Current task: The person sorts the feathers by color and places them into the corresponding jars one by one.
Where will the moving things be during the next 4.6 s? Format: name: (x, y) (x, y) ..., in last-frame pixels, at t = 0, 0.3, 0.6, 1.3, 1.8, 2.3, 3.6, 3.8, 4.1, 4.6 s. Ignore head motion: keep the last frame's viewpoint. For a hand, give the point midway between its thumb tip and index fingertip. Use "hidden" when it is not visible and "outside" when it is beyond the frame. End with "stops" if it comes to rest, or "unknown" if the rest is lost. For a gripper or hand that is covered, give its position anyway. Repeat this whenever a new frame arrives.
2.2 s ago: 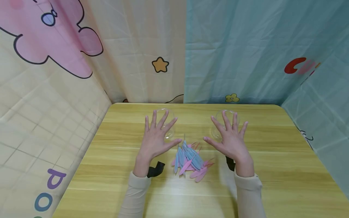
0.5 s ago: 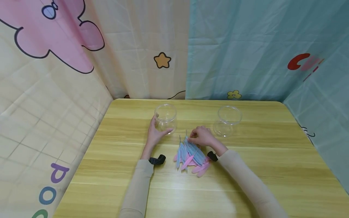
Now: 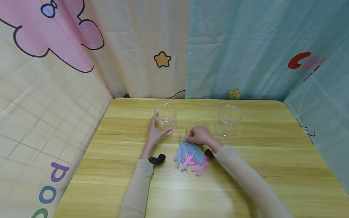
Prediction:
light blue feather: (194, 151) (193, 152) (193, 152) (192, 142) (189, 134) (178, 111) (169, 120) stops
right hand: (187, 141) (188, 141) (188, 142) (191, 131) (188, 122) (186, 100) (190, 135) (193, 138) (193, 140) (192, 142)

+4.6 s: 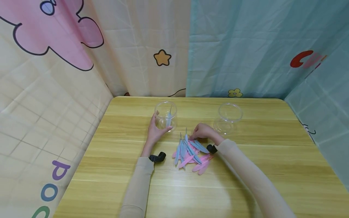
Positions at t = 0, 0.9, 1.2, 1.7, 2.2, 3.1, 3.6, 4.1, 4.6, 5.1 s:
light blue feather: (198, 146) (194, 132) (184, 120) (173, 104) (171, 112) hidden hidden hidden hidden hidden
right hand: (192, 140) (187, 122) (181, 107) (176, 90) (172, 100) (187, 134) (190, 141) (190, 143) (191, 144) (196, 141)

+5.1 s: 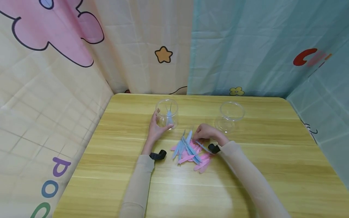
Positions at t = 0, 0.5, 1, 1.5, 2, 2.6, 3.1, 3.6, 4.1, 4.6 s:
light blue feather: (202, 147) (202, 150) (204, 148) (205, 146) (207, 146) (195, 130) (179, 104) (171, 109) (170, 118) hidden
right hand: (196, 140) (197, 142) (195, 140) (196, 138) (199, 139) (192, 120) (182, 93) (172, 99) (179, 112) (184, 139)

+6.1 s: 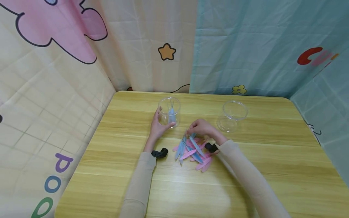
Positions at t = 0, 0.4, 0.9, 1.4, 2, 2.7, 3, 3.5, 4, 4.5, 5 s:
light blue feather: (195, 144) (191, 133) (188, 123) (180, 105) (172, 104) (169, 117) hidden hidden hidden hidden hidden
light blue feather: (196, 157) (196, 157) (196, 157) (196, 157) (196, 157) (196, 157) (196, 157) (196, 157) (197, 156) (198, 153) (191, 139)
right hand: (187, 134) (187, 124) (187, 110) (187, 90) (178, 94) (181, 110) (183, 131) (187, 142) (186, 143) (186, 140) (182, 128)

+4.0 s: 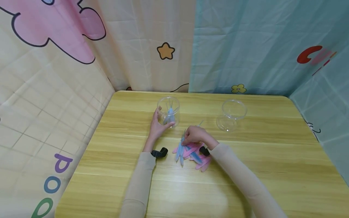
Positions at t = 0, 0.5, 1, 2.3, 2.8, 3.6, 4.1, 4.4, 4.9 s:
light blue feather: (196, 157) (196, 153) (190, 140) (177, 103) (173, 106) (172, 116) hidden hidden hidden
right hand: (184, 144) (184, 140) (181, 129) (187, 91) (179, 95) (181, 115) (185, 140) (184, 144) (183, 145)

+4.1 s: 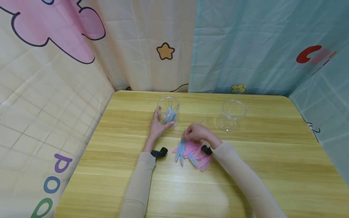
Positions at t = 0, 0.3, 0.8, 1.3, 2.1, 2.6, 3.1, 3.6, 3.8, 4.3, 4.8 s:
light blue feather: (193, 159) (193, 159) (194, 158) (186, 141) (181, 130) (177, 111) (173, 104) (170, 117) stops
right hand: (185, 140) (184, 144) (183, 144) (184, 137) (182, 115) (184, 97) (181, 92) (177, 102) (180, 108) (194, 118) (201, 122)

